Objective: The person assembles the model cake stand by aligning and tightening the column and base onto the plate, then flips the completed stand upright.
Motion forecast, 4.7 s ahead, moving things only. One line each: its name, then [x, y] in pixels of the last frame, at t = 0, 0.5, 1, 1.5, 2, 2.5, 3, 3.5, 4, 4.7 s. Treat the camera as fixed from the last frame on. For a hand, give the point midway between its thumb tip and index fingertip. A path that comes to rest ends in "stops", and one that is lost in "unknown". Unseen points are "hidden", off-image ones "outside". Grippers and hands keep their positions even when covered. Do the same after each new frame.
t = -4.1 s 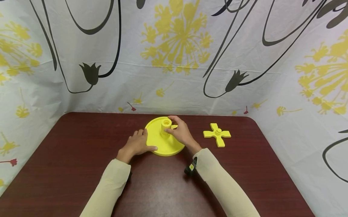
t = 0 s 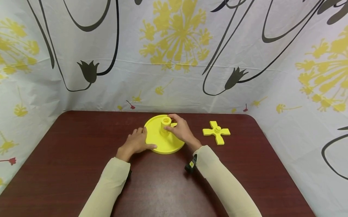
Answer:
right hand: [169, 122] [169, 123] [168, 121] [169, 121] [168, 121] [168, 122] [168, 122] [171, 122] [209, 119] [227, 131]

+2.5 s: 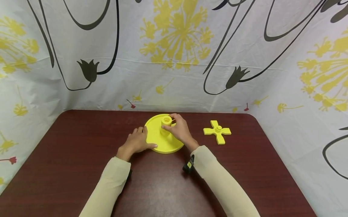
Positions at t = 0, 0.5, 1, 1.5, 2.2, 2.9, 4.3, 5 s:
yellow cross-shaped base: [217, 131] [217, 131] [217, 131] [217, 131] [217, 132] [216, 133] [193, 119] [173, 114]
right hand: [168, 121] [168, 122] [172, 122] [210, 119] [228, 131] [226, 136] [201, 112] [173, 110]

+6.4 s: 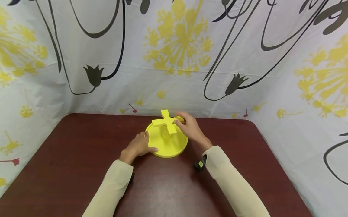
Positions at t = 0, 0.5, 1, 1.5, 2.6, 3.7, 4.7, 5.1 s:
right hand: [177, 117] [179, 120] [177, 123] [178, 121] [182, 119] [175, 126] [180, 119] [179, 121]

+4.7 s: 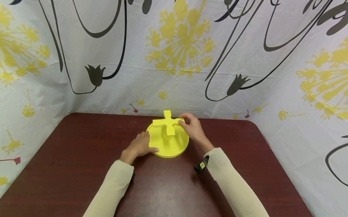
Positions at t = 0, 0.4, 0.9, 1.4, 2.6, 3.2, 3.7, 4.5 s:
right hand: [181, 119] [180, 121] [177, 124] [176, 126] [182, 120] [178, 123] [176, 125] [181, 118]

